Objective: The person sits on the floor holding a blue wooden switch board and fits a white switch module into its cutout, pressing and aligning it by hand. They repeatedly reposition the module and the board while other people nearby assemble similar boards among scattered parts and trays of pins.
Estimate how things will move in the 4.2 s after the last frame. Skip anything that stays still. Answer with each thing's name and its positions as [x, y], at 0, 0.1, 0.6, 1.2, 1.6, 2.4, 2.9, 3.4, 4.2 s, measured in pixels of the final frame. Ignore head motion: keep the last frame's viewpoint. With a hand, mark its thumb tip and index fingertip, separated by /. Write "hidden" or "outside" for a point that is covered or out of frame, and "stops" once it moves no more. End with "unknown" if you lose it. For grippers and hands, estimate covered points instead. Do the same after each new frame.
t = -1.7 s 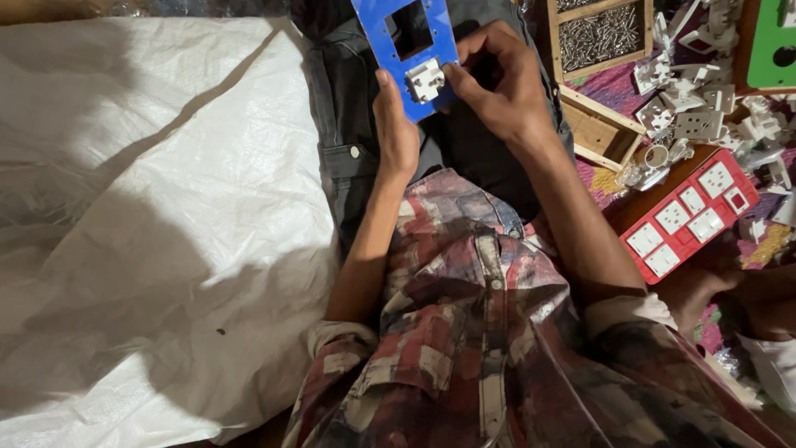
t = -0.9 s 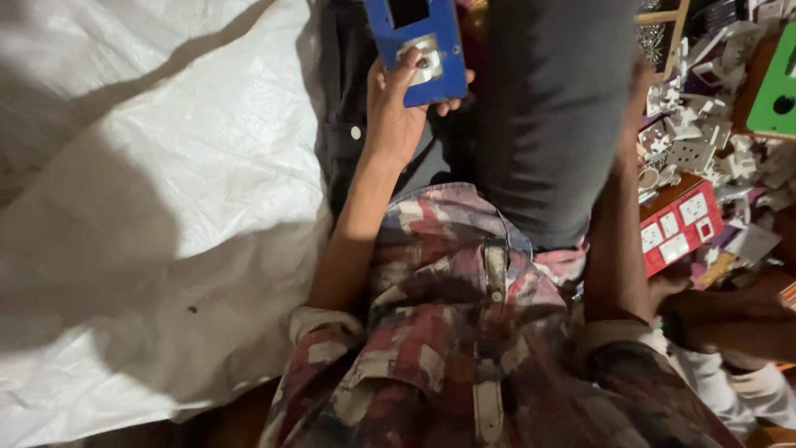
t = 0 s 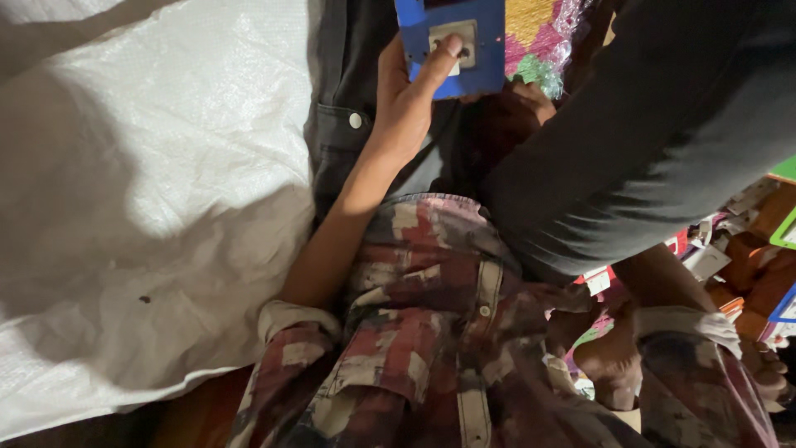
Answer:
blue switch board with white socket module: [449, 12] [447, 12] outside [522, 53] [553, 126] [533, 105] [532, 105] [529, 104] [530, 99]
left hand: [448, 51]/[458, 38] [445, 49]/[452, 35] [447, 42]/[451, 16] [495, 89]/[496, 52] [509, 90]/[536, 69] [484, 144]/[510, 50] [483, 93]/[481, 45] [484, 92]/[484, 44] [474, 90]/[472, 46]
right hand: [503, 111]/[513, 113] [503, 111]/[515, 112] [503, 112]/[514, 108] [505, 98]/[519, 92] [565, 61]/[584, 54] [623, 88]/[638, 64] [657, 52]/[657, 55] [528, 112]/[545, 106] [491, 102]/[514, 89]

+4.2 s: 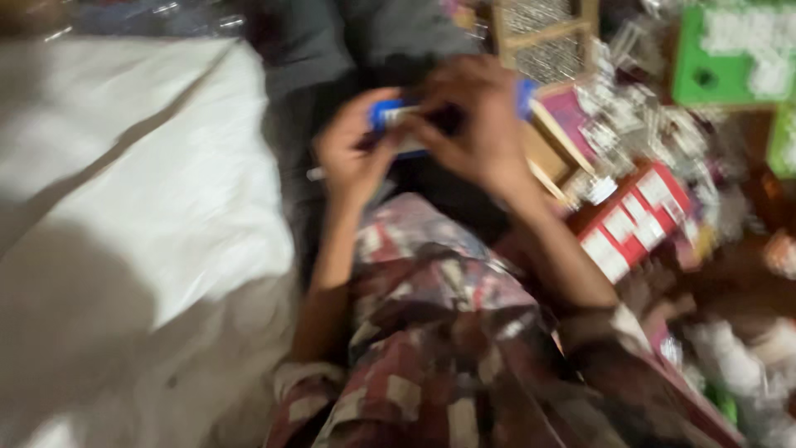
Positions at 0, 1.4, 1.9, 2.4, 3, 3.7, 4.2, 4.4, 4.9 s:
blue switch board with white socket module: [445, 115] [453, 110] [334, 56] [329, 52] [334, 46] [333, 44] stops
left hand: [401, 124]/[385, 92] [434, 147]/[403, 104] [304, 140]/[352, 81] [301, 106]/[370, 78] [304, 97]/[360, 69] [304, 94]/[351, 63] [299, 92]/[344, 61] [298, 91]/[348, 62] [299, 92]/[349, 69]
right hand: [410, 127]/[424, 111] [498, 84]/[524, 53] [557, 28]/[564, 19] [538, 2]/outside [407, 101]/[407, 92] [385, 94]/[379, 77] [385, 94]/[377, 75] [385, 93]/[377, 76] [379, 96]/[373, 76]

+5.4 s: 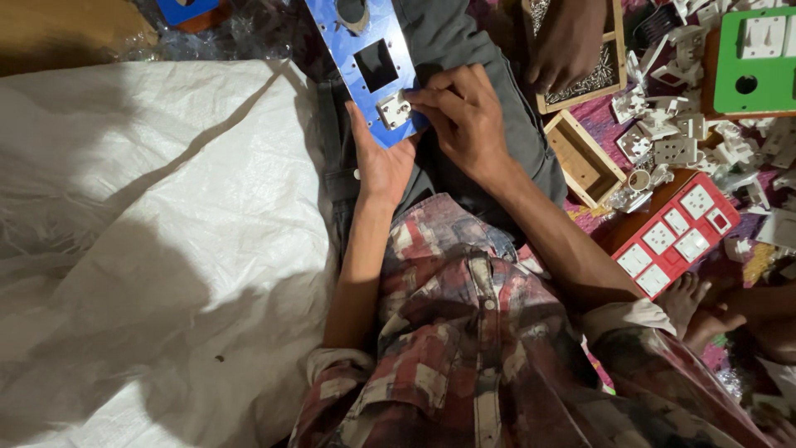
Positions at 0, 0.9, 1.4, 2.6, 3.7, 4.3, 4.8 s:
blue switch board with white socket module: [374, 62] [374, 63] [376, 63] [365, 64] [367, 64] [366, 64] [394, 84]
left hand: [348, 107]/[384, 79] [349, 108]/[385, 77] [351, 110]/[387, 81] [338, 103]/[390, 83] [340, 105]/[378, 85] [339, 102]/[379, 83] [404, 123]/[389, 95]
right hand: [417, 105]/[412, 91] [422, 104]/[418, 91] [419, 106]/[422, 92] [409, 124]/[418, 109] [408, 127]/[420, 98] [407, 126]/[422, 102] [417, 166]/[424, 107]

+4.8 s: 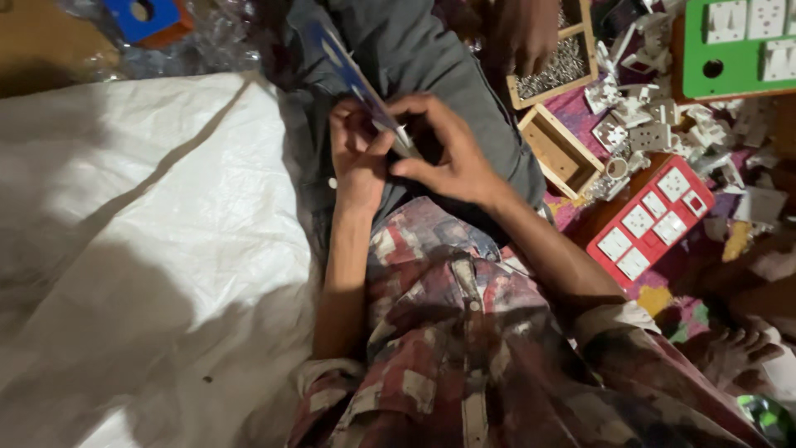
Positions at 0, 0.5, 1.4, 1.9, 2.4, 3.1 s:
blue switch board with white socket module: [363, 90] [378, 102] [379, 97] [379, 97] [380, 97] [366, 98]
left hand: [377, 128]/[360, 100] [395, 119]/[397, 104] [404, 128]/[392, 91] [402, 126]/[389, 90] [402, 124]/[387, 92] [390, 129]/[377, 92]
right hand: [391, 172]/[393, 112] [446, 125]/[448, 100] [580, 59]/[581, 61] [507, 81]/[510, 81] [429, 133]/[427, 125] [415, 131]/[428, 113]

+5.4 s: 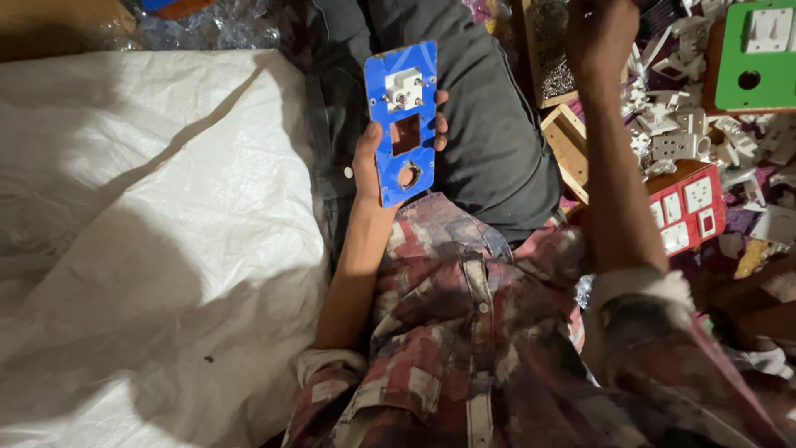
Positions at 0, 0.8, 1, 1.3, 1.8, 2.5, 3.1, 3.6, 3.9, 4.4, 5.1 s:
left hand: [371, 125]/[420, 84] [364, 102]/[411, 84] [362, 100]/[412, 84] [360, 103]/[404, 82] [361, 104]/[403, 80] [362, 105]/[401, 82] [370, 108]/[411, 92] [368, 107]/[410, 86] [369, 108]/[408, 90] [365, 93]/[403, 75] [365, 92]/[396, 62]
right hand: outside [428, 80]/[427, 66] [427, 79]/[425, 64] [423, 81]/[427, 68] [420, 84]/[428, 67] [420, 87]/[433, 74] [430, 84]/[432, 71] [427, 85]/[436, 72] [429, 88]/[437, 77] [424, 79]/[432, 60] [424, 77]/[426, 62]

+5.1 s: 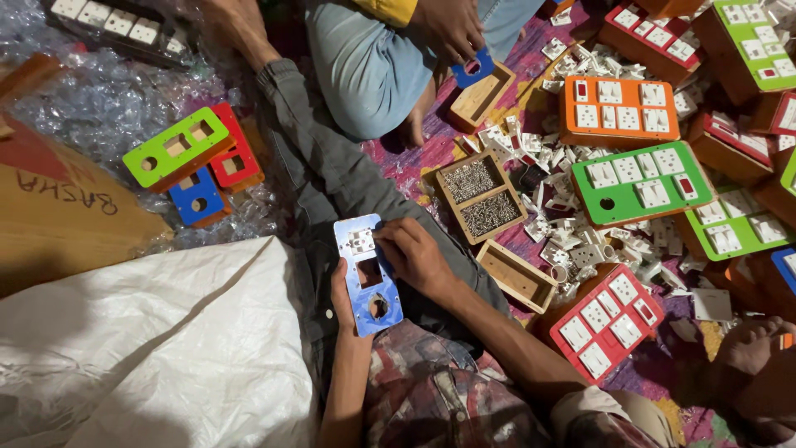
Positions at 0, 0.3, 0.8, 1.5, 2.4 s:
left hand: [340, 260]/[362, 237] [342, 260]/[370, 243] [344, 261]/[366, 243] [335, 269]/[360, 249] [326, 268]/[338, 236]

